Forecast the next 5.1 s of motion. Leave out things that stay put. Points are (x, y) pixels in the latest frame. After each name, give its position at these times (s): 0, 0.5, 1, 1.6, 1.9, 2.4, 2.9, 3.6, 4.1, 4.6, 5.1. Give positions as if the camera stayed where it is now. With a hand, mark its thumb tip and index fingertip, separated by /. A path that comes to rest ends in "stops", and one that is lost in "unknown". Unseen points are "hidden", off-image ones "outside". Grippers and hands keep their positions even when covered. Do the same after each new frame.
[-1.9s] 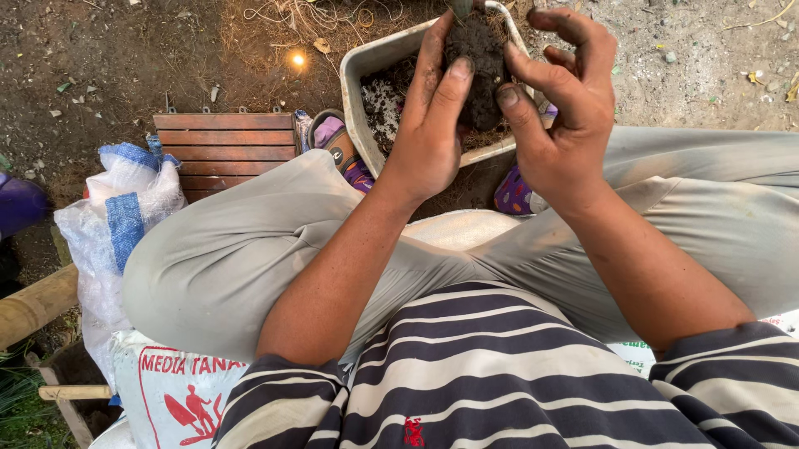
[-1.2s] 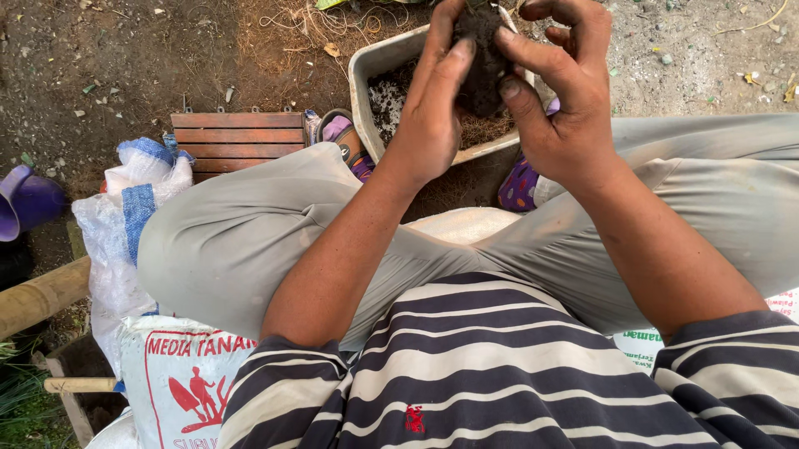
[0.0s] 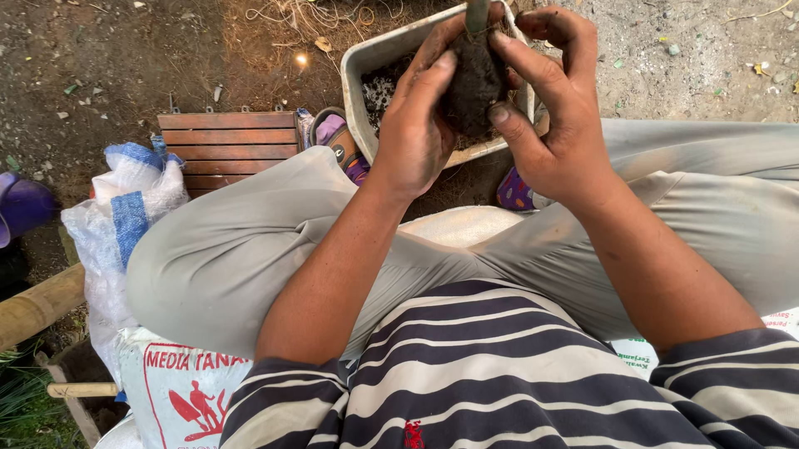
plant cutting with soil ball: (474, 85) (468, 68) (460, 63) (461, 68) (519, 74) (538, 81) (524, 74) (539, 64) (546, 63) (558, 93) (560, 113)
left hand: (448, 59)/(480, 26) (457, 52)/(477, 36) (447, 44)/(469, 35) (447, 59)/(469, 25) (513, 112)/(487, 19) (528, 136)/(429, 19) (523, 128)/(427, 13) (514, 120)/(431, 8) (530, 115)/(453, 15) (529, 147)/(448, 22) (545, 172)/(470, 41)
right hand: (496, 108)/(504, 40) (485, 106)/(480, 46) (478, 104)/(474, 42) (491, 89)/outside (549, 33)/(522, 24) (524, 48)/(525, 41) (510, 72)/(504, 55) (497, 76)/(499, 57) (529, 39)/(528, 15) (555, 54)/(552, 59) (554, 46)/(554, 88)

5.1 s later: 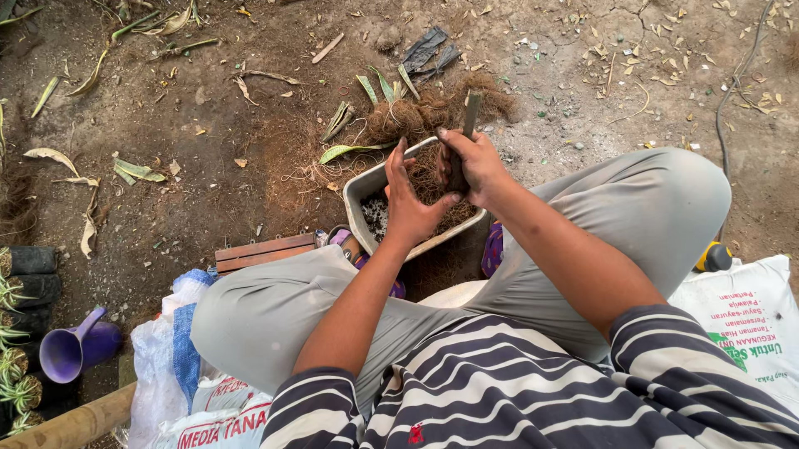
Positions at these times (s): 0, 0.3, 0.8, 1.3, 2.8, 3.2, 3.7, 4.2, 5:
plant cutting with soil ball: (461, 165) (459, 166) (456, 157) (459, 151) (453, 141) (442, 140) (461, 143) (433, 158) (417, 153)
left hand: (464, 199)/(400, 139) (459, 199)/(406, 145) (450, 185)/(398, 145) (461, 189)/(412, 145) (449, 172)/(401, 139) (444, 170)/(393, 134) (456, 175)/(398, 126) (465, 198)/(443, 157) (429, 150)/(411, 116)
right hand: (443, 132)/(452, 152) (437, 140)/(442, 153) (441, 155)/(445, 143) (443, 140)/(450, 131) (435, 138)/(444, 128) (438, 133)/(437, 124) (450, 121)/(454, 128) (434, 139)/(432, 138) (423, 142)/(409, 149)

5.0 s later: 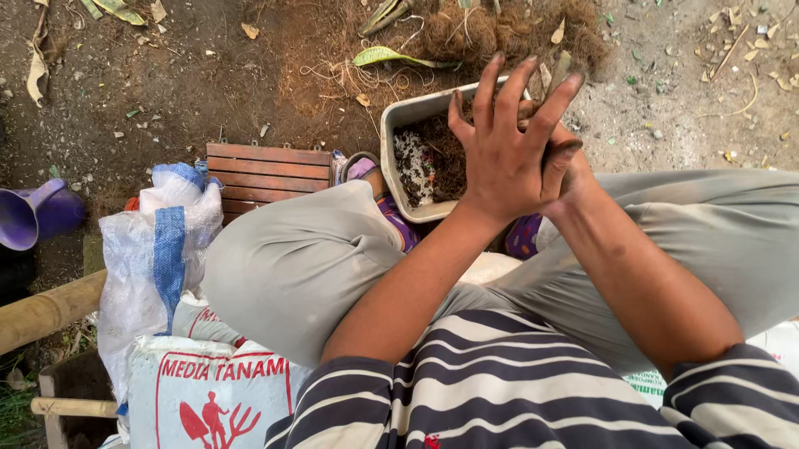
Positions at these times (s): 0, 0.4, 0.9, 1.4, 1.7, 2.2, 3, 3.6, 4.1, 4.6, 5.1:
plant cutting with soil ball: (539, 131) (549, 129) (540, 139) (550, 140) (539, 151) (543, 151) (549, 150) (547, 157) (541, 162) (531, 149) (564, 112)
left hand: (575, 144)/(571, 83) (593, 203)/(593, 147) (540, 130)/(539, 95) (546, 137)/(566, 122) (525, 132)/(537, 117) (547, 164)/(516, 108) (535, 160)/(494, 89) (530, 144)/(497, 97) (555, 179)/(530, 123) (501, 132)/(466, 89) (547, 144)/(529, 97)
right hand: (544, 112)/(519, 114) (576, 88)/(554, 99) (543, 101)/(539, 102) (566, 103)/(543, 109) (536, 110)/(533, 107) (548, 121)/(552, 97) (539, 116)/(550, 104) (543, 116)/(545, 111) (546, 136)/(542, 136) (561, 130)/(541, 122) (594, 104)/(570, 81)

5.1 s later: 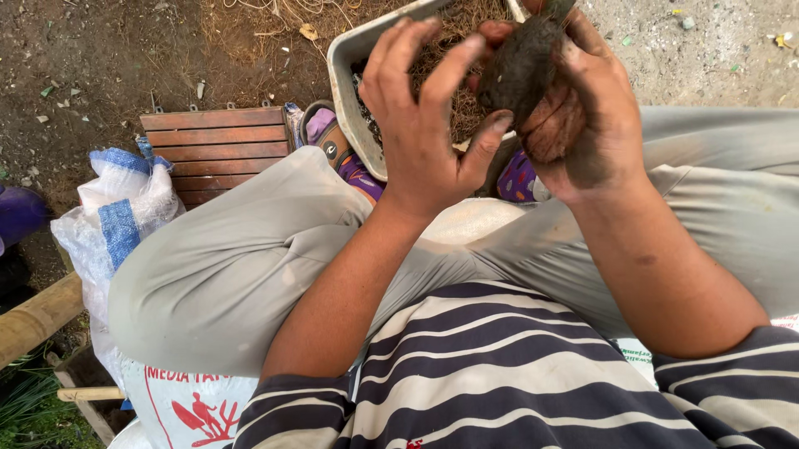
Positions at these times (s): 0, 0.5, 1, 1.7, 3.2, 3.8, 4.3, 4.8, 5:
plant cutting with soil ball: (522, 65) (497, 33) (465, 56) (466, 72) (472, 91) (462, 85) (466, 64) (482, 91) (480, 77)
left hand: (501, 116)/(466, 49) (469, 57)/(474, 50) (446, 44)/(459, 8) (439, 58)/(467, 24) (452, 82)/(468, 61) (434, 71)/(460, 67) (460, 73)/(461, 42) (469, 88)/(474, 65) (459, 87)/(472, 48)
right hand: (563, 52)/(532, 7) (503, 56)/(531, 2) (476, 85)/(487, 45) (468, 105)/(489, 55) (472, 102)/(479, 87) (466, 113)/(473, 78) (499, 82)/(507, 39) (491, 87)/(502, 89) (501, 80)/(513, 62)

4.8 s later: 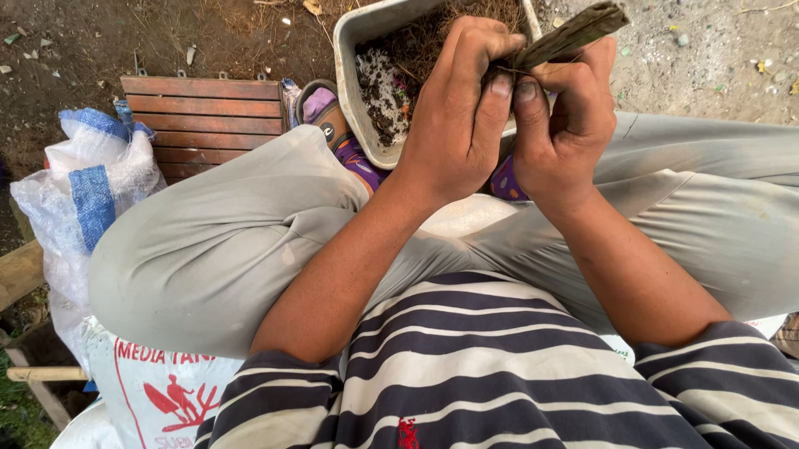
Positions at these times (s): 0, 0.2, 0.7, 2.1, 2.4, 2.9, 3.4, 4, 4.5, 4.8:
plant cutting with soil ball: (514, 77) (516, 62) (487, 61) (451, 61) (443, 52) (442, 54) (440, 70) (428, 43) (456, 63) (511, 161)
left hand: (505, 72)/(511, 49) (499, 69)/(516, 30) (456, 30)/(457, 16) (487, 64)/(483, 30) (469, 33)/(468, 14) (477, 42)/(475, 16) (464, 36)/(470, 27) outside (495, 58)/(484, 42) (474, 158)/(441, 88)
right hand: (521, 75)/(533, 77) (534, 68)/(549, 51) (529, 56)/(541, 18) (498, 90)/(563, 7) (477, 109)/(541, 24) (465, 121)/(574, 5) (459, 123)/outside (526, 37)/outside (605, 50)/(612, 10) (579, 86)/(481, 92)

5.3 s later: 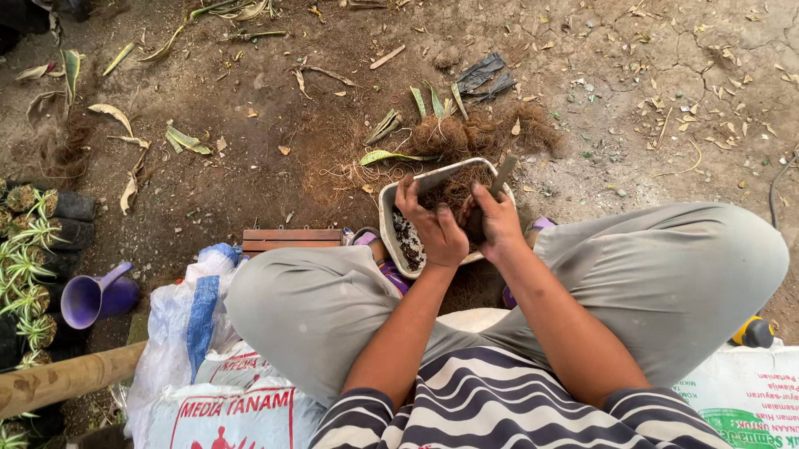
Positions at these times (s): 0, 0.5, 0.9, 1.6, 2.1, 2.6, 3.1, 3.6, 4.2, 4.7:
plant cutting with soil ball: (481, 215) (494, 173) (491, 175) (499, 174) (498, 169) (490, 172) (497, 178) (494, 172) (499, 180) (501, 167)
left hand: (441, 206)/(414, 182) (488, 195)/(442, 158) (487, 190)/(432, 155) (487, 192)/(434, 156) (485, 191)/(436, 160) (481, 189)/(447, 162) (490, 196)/(446, 163) (479, 193)/(438, 160) (487, 196)/(450, 167) (494, 195)/(457, 172)
right hand: (477, 187)/(478, 191) (496, 154)/(490, 157) (482, 160)/(488, 163) (488, 161)/(498, 159) (495, 154)/(497, 151) (492, 160)/(491, 158) (486, 165)/(489, 162) (513, 144)/(493, 152) (501, 153)/(503, 159) (487, 168)/(497, 152)

